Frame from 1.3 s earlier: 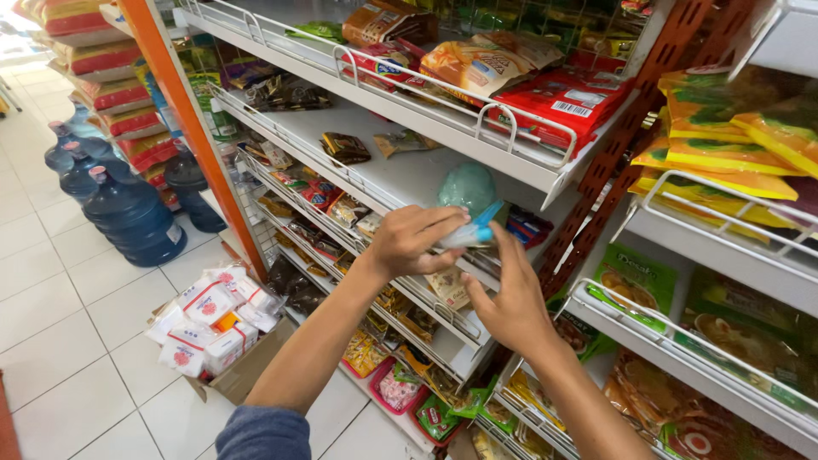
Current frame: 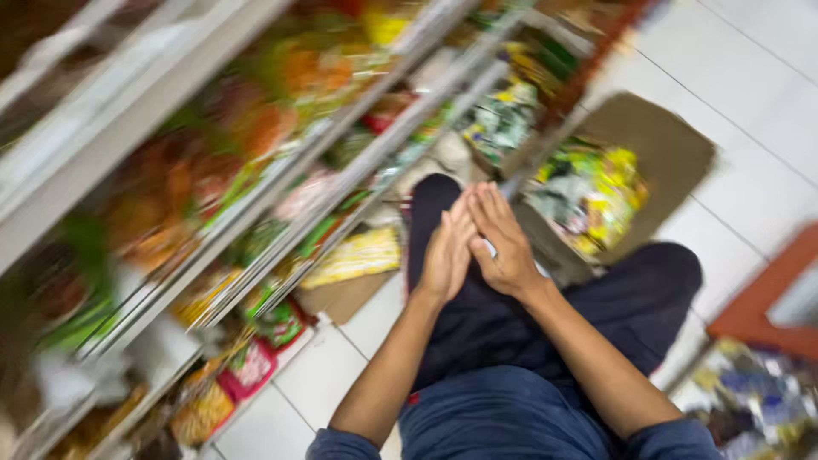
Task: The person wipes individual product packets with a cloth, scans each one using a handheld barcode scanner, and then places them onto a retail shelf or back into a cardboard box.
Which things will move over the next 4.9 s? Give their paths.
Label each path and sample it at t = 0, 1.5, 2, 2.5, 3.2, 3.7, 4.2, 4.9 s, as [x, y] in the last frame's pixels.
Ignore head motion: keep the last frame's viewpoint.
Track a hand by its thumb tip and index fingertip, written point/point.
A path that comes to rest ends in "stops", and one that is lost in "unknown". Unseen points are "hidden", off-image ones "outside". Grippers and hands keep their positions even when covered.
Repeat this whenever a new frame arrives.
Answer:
green and white checked cloth: hidden [672, 237] [777, 218] [787, 208] outside [796, 210] [770, 299] [746, 262]
brown and yellow Taburi packet: hidden hidden hidden hidden [718, 202] [699, 203] [684, 252] [652, 258]
left hand: [443, 213]/[472, 188] [633, 252]/[626, 251] [660, 234]/[661, 235] [660, 247]/[667, 229] [721, 199]/[713, 192] [717, 199]/[729, 227] [677, 225]/[689, 234] [675, 237]/[685, 257]
right hand: [472, 237]/[472, 200] [651, 253]/[665, 241] [775, 217]/[778, 231] [789, 234]/[802, 230] outside [732, 240]/[759, 225] [772, 292]/[773, 276] [698, 310]/[715, 273]

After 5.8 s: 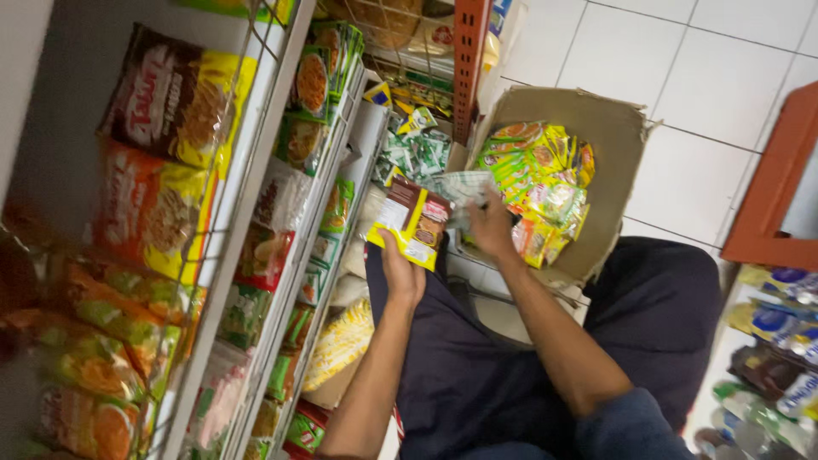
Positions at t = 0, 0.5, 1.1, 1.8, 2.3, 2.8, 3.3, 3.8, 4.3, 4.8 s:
green and white checked cloth: [460, 194] [443, 177] stops
black handheld barcode scanner: [478, 197] [491, 216] [517, 201] [562, 175] [525, 245] [487, 273] [509, 256] [491, 239] [457, 239] [402, 154]
brown and yellow Taburi packet: [410, 222] [446, 208] [449, 207] [457, 211] [432, 223] [422, 213] [434, 228] [402, 308] [321, 320] [186, 281]
left hand: [379, 230]/[402, 209] [423, 206]/[440, 203] [426, 203]/[439, 204] [438, 202]/[455, 196] [425, 238]/[432, 222] [431, 247]/[431, 215] [442, 261]/[440, 239] [375, 356]/[327, 323] [322, 344]/[309, 323] [220, 335]/[198, 337]
right hand: [469, 203]/[485, 182] [495, 218]/[499, 216] [471, 219]/[478, 214] [562, 230]/[554, 219] [490, 283]/[491, 260] [459, 311]/[461, 302] [466, 293]/[473, 277] [444, 305]/[426, 276] [393, 313]/[403, 286] [311, 247]/[326, 215]

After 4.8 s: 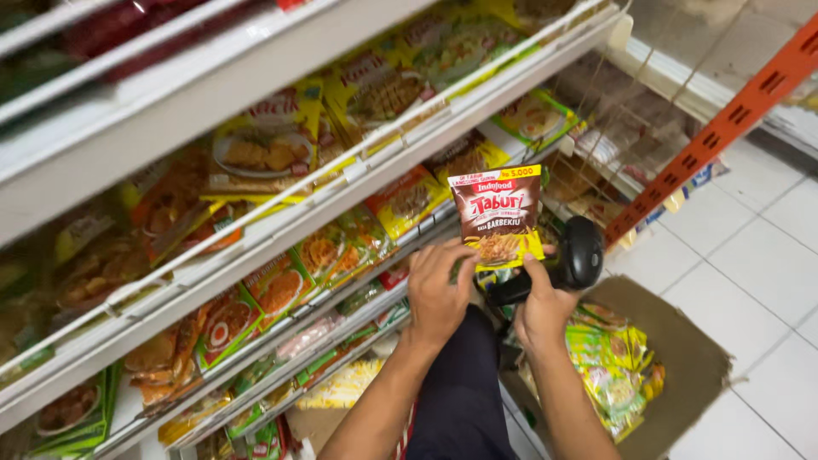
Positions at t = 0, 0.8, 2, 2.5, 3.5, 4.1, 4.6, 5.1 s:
black handheld barcode scanner: [569, 259] [568, 182] [641, 358] [638, 359] [641, 352] [637, 343] [644, 356] [650, 351]
brown and yellow Taburi packet: [498, 217] [389, 188] stops
yellow and green Racik packet: hidden hidden hidden hidden [603, 345] [613, 333] [629, 334] [631, 329]
left hand: [476, 258]/[472, 249] [499, 208]/[481, 182] [559, 369]/[550, 350] [571, 371]/[570, 358] [583, 352]/[581, 358] [593, 342]/[596, 335] [571, 324]/[568, 313] [556, 316]/[552, 318]
right hand: [526, 258]/[549, 247] [537, 187]/[550, 185] [624, 354]/[622, 357] [621, 361]/[618, 364] [625, 353]/[622, 355] [621, 350]/[624, 348] [628, 360]/[628, 359] [633, 360]/[632, 358]

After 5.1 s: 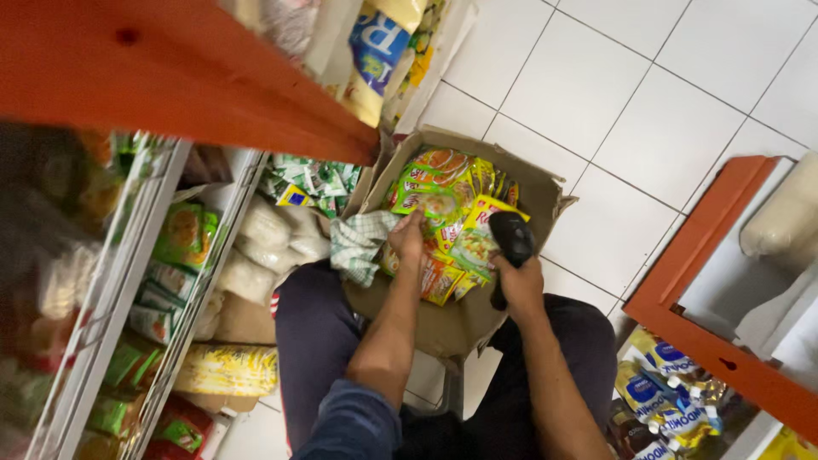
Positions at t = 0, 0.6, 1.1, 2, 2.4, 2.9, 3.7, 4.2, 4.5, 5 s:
black handheld barcode scanner: [510, 243] [484, 356] [472, 401] [442, 434] [451, 425] [412, 451] [447, 432] [426, 448] [421, 437] outside
yellow and green Racik packet: [483, 238] [454, 337] [401, 406] [374, 416] [375, 411] [374, 407] [372, 353] [367, 358] [380, 422] outside
left hand: [420, 210]/[418, 210] [451, 342]/[436, 304] [380, 411]/[387, 390] [355, 410]/[382, 390] [365, 411]/[390, 392] [384, 413]/[396, 388] [368, 375]/[373, 354] [365, 383]/[370, 359] [334, 455]/[351, 408] outside
right hand: [494, 261]/[493, 256] [460, 371]/[475, 349] [431, 420]/[447, 389] [405, 448]/[423, 426] [412, 436]/[426, 421] outside/[386, 435] [431, 453]/[435, 447] outside/[415, 454] outside/[391, 428] outside

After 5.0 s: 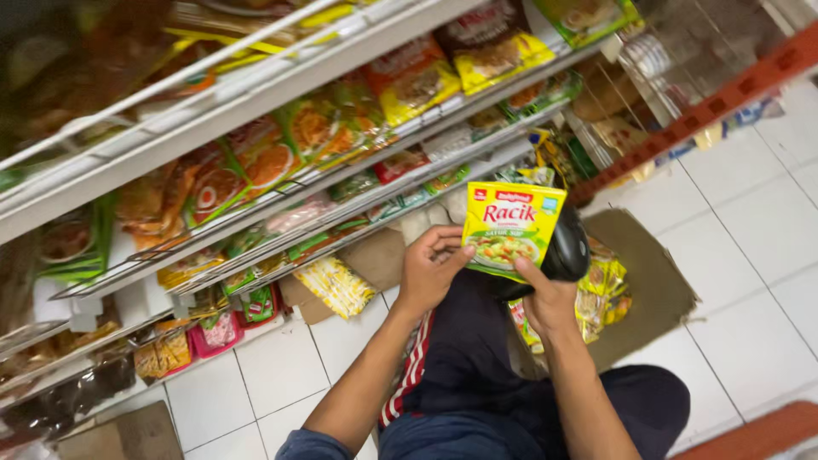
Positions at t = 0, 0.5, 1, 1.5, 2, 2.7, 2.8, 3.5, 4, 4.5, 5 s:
black handheld barcode scanner: [564, 250] [543, 248] [623, 185] [700, 103] outside [714, 205] [696, 256] [572, 307] [576, 307] [650, 323] [687, 371]
yellow and green Racik packet: [510, 230] [489, 219] [531, 113] outside outside hidden hidden hidden hidden hidden hidden
bright green Sajiku packet: hidden hidden hidden hidden hidden hidden hidden [573, 305] [574, 305] [626, 292] [641, 322]
left hand: [472, 249]/[469, 235] [444, 233]/[440, 224] [479, 182]/[466, 138] [497, 106]/[493, 85] [519, 44]/outside [652, 215]/[656, 206] [632, 247]/[634, 242] [561, 307]/[569, 297] [564, 305]/[564, 299] [620, 300]/[616, 293] [641, 320]/[647, 319]
right hand: [516, 263]/[537, 224] [497, 262]/[515, 219] [561, 184]/[596, 162] [617, 101]/[676, 69] outside [671, 202]/[685, 185] [663, 251]/[673, 242] [561, 310]/[571, 305] [565, 311]/[574, 309] [625, 321]/[638, 308] [649, 361]/[670, 355]

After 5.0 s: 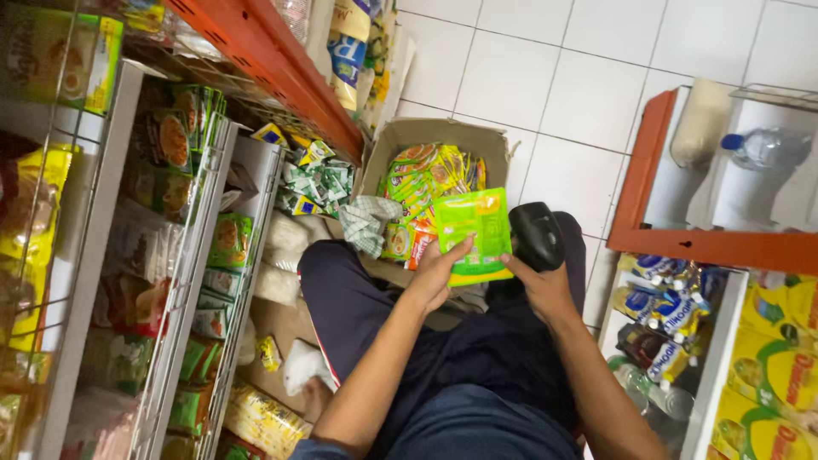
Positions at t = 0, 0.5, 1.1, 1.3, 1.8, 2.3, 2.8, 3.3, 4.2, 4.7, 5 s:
green and white checked cloth: [367, 221] [367, 221] [367, 221] [367, 221] [393, 238] [414, 223] [408, 258] [410, 284] [336, 281] [398, 313] [392, 320]
black handheld barcode scanner: [534, 239] [552, 242] [484, 288] [491, 275] [402, 222] [462, 223] [417, 274] [451, 269] [416, 277] [444, 258] [454, 256]
bright green Sajiku packet: [474, 235] [486, 228] [470, 212] [461, 209] [345, 238] [342, 234] [381, 230] [382, 266] [366, 309] [372, 260] [365, 258]
left hand: [469, 239]/[476, 228] [477, 266]/[479, 240] [478, 259]/[485, 236] [459, 244]/[463, 229] [349, 260]/[357, 249] [347, 258]/[351, 243] [393, 284]/[394, 262] [394, 281]/[392, 275] [330, 311]/[339, 282] [360, 289]/[362, 279] [378, 291]/[378, 278]
right hand: [506, 259]/[516, 237] [511, 257]/[525, 242] [466, 310]/[473, 305] [472, 298]/[474, 293] [394, 235]/[397, 235] [445, 241]/[446, 215] [407, 299]/[408, 268] [428, 300]/[425, 262] [405, 297]/[399, 269] [416, 282]/[423, 254] [421, 275]/[439, 262]

